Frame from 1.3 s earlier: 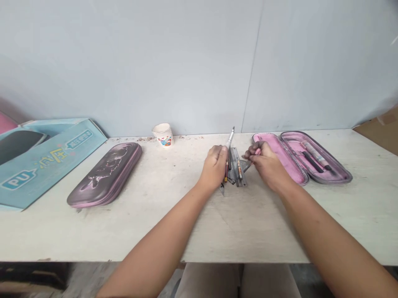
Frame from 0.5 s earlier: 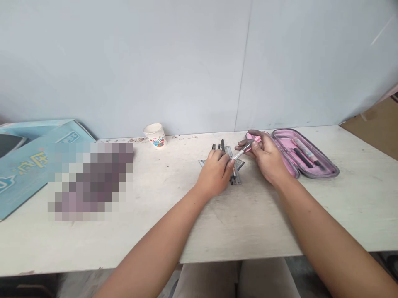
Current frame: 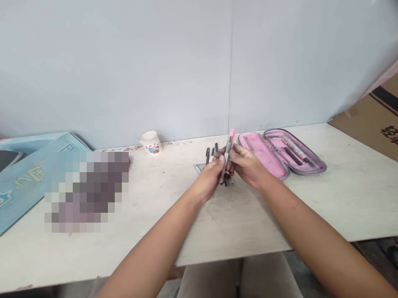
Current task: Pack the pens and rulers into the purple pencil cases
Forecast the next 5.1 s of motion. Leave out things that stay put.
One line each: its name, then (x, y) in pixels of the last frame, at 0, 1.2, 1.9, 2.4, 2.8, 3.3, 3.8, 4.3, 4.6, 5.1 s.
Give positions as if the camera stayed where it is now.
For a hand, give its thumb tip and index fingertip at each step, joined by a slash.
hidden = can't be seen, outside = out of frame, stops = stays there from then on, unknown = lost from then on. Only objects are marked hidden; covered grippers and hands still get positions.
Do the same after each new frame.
white marker with pink cap: (227, 154) hidden (298, 151) stops
black pen: (213, 151) (213, 151) hidden hidden (217, 158) (290, 146) (293, 153) (295, 156) stops
short patterned pencil: (229, 171) (229, 171) (229, 171) (229, 171) (229, 171) (229, 171) (229, 171) (229, 171) (229, 171) (219, 162)
left hand: (226, 155)/(230, 171) (298, 166)/(290, 156) (215, 169)/(210, 162) (214, 165)/(209, 160) (218, 162)/(220, 166) (290, 158)/(288, 156) (299, 159)/(292, 156) (215, 156)/(215, 155) (207, 160)/(208, 159) (218, 166)/(219, 160)
right hand: (229, 150)/(222, 153) (307, 143)/(308, 144) (217, 150)/(220, 149) (209, 146)/(215, 149) (215, 155)/(221, 160) (298, 137)/(295, 141) (298, 151)/(301, 152) (286, 154)/(286, 154) (235, 167)/(239, 167) (224, 169)/(226, 165)

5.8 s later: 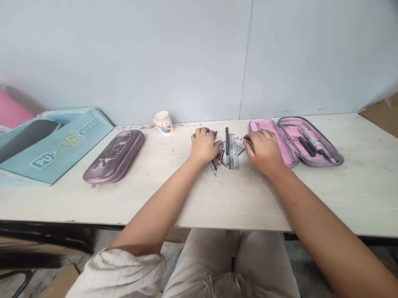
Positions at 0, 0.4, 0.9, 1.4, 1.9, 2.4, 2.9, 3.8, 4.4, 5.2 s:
short patterned pencil: (243, 140) (238, 138) (232, 143) (231, 144) (229, 147) (226, 150) (226, 149) (220, 146) (216, 141) (220, 147)
pink pencil sharpener: hidden (223, 130) (219, 139) (222, 145) (219, 146) (218, 149) (219, 148) (217, 145) (212, 141) (215, 147)
left hand: (218, 141)/(215, 136) (223, 131)/(227, 125) (219, 138)/(218, 139) (221, 142)/(229, 143) (224, 151)/(227, 144) (224, 154)/(224, 150) (224, 151)/(224, 147) (222, 150)/(220, 147) (219, 146)/(216, 143) (222, 151)/(220, 147)
right hand: (246, 142)/(245, 142) (243, 142)/(240, 142) (236, 148)/(234, 146) (235, 147)/(233, 147) (234, 149)/(234, 152) (228, 151)/(235, 164) (231, 154)/(237, 162) (224, 146)/(230, 157) (223, 146)/(227, 153) (226, 151)/(227, 157)

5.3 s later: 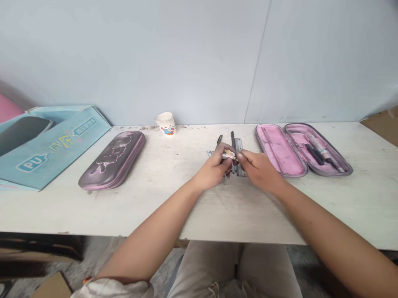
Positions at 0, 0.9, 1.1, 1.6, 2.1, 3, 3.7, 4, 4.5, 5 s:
short patterned pencil: (237, 156) (244, 146) (245, 145) (300, 141) (338, 147) (331, 158) stops
pink pencil sharpener: (229, 154) (225, 149) (225, 149) (283, 148) (330, 149) (160, 141) (129, 114) (143, 122) (144, 129) (163, 122)
left hand: (236, 159)/(233, 155) (234, 151)/(232, 148) (234, 151)/(232, 149) (297, 155)/(290, 151) (343, 157)/(336, 152) (169, 145)/(168, 143) (135, 123)/(134, 120) (145, 128)/(145, 123) (146, 132)/(148, 127) (166, 126)/(165, 122)
right hand: (237, 156)/(242, 167) (247, 152)/(240, 140) (248, 151)/(240, 138) (299, 143)/(294, 139) (339, 144)/(335, 144) (229, 134)/(226, 132) (160, 138)/(165, 136) (160, 140)/(166, 138) (163, 132)/(163, 127) (182, 117)/(183, 118)

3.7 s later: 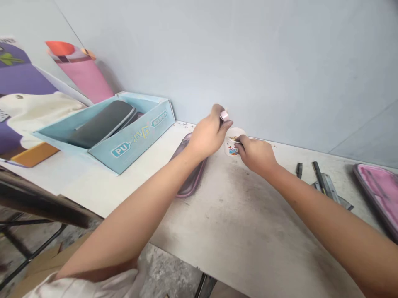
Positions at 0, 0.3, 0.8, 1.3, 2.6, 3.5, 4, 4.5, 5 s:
pink pencil sharpener: (224, 116) (228, 125) (232, 134) (258, 132) outside outside outside stops
red pen with gold tip: (324, 199) (324, 199) (324, 199) (324, 199) (324, 199) (324, 199) (355, 206) outside outside
left hand: (229, 127)/(225, 122) (230, 133)/(229, 126) (235, 139)/(236, 133) (261, 138)/(259, 133) outside outside (318, 186)/(313, 183) outside outside
right hand: (238, 146)/(239, 143) (240, 148)/(240, 146) (247, 141)/(244, 134) (288, 132)/(283, 134) outside outside (323, 205)/(321, 198) outside outside

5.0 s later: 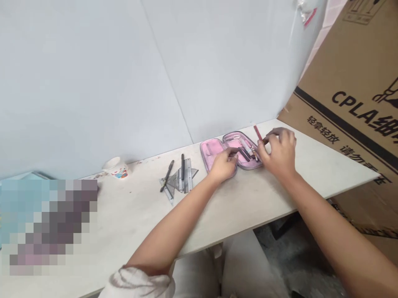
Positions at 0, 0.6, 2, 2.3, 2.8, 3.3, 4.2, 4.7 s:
red pen with gold tip: (259, 137) (251, 157) (250, 165) stops
black pen with gold trim: (183, 167) (183, 167) (174, 181) (180, 180) (175, 174) (170, 178) (172, 172) (170, 171)
left hand: (238, 158)/(240, 152) (249, 163)/(246, 156) (157, 190)/(161, 178) (165, 190)/(168, 187) (162, 186)/(167, 179) (165, 191)/(164, 175) (151, 182)/(154, 169) (166, 189)/(151, 167)
right hand: (256, 147)/(259, 146) (255, 156)/(259, 156) (171, 181)/(177, 180) (178, 180)/(184, 182) (182, 178)/(182, 174) (180, 179)/(178, 178) (187, 171)/(184, 169) (185, 174)/(183, 172)

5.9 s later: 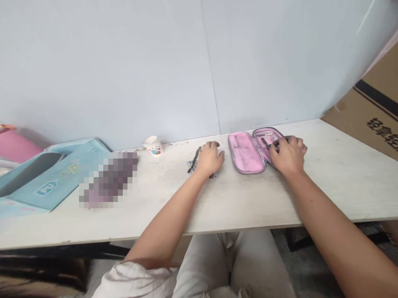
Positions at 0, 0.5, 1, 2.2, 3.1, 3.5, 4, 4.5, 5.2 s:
black pen with gold trim: (274, 144) (268, 159) (268, 159) hidden hidden hidden hidden hidden hidden
black gel pen with clip: (194, 161) (191, 150) (186, 144) (269, 144) (275, 154) stops
clear triangular set square: (192, 167) (192, 167) (192, 167) (192, 167) (192, 167) (180, 179) (180, 180) (183, 171) (244, 145)
clear rulers and protractor bunch: (211, 168) (211, 168) (211, 168) (211, 168) (211, 168) (197, 168) (198, 161) (207, 160) (207, 160)
left hand: (223, 153)/(219, 147) (188, 161)/(192, 165) (189, 160)/(196, 160) (272, 157)/(271, 149) (190, 173)/(190, 164) (181, 176)/(179, 170) (181, 179)/(181, 170) (184, 173)/(185, 169) (243, 148)/(242, 136)
right hand: (274, 146)/(275, 145) (217, 153)/(219, 152) (185, 159)/(187, 159) (279, 150)/(280, 150) (216, 173)/(216, 169) (190, 175)/(191, 171) (192, 169)/(193, 167) (190, 174)/(193, 167) (250, 148)/(248, 140)

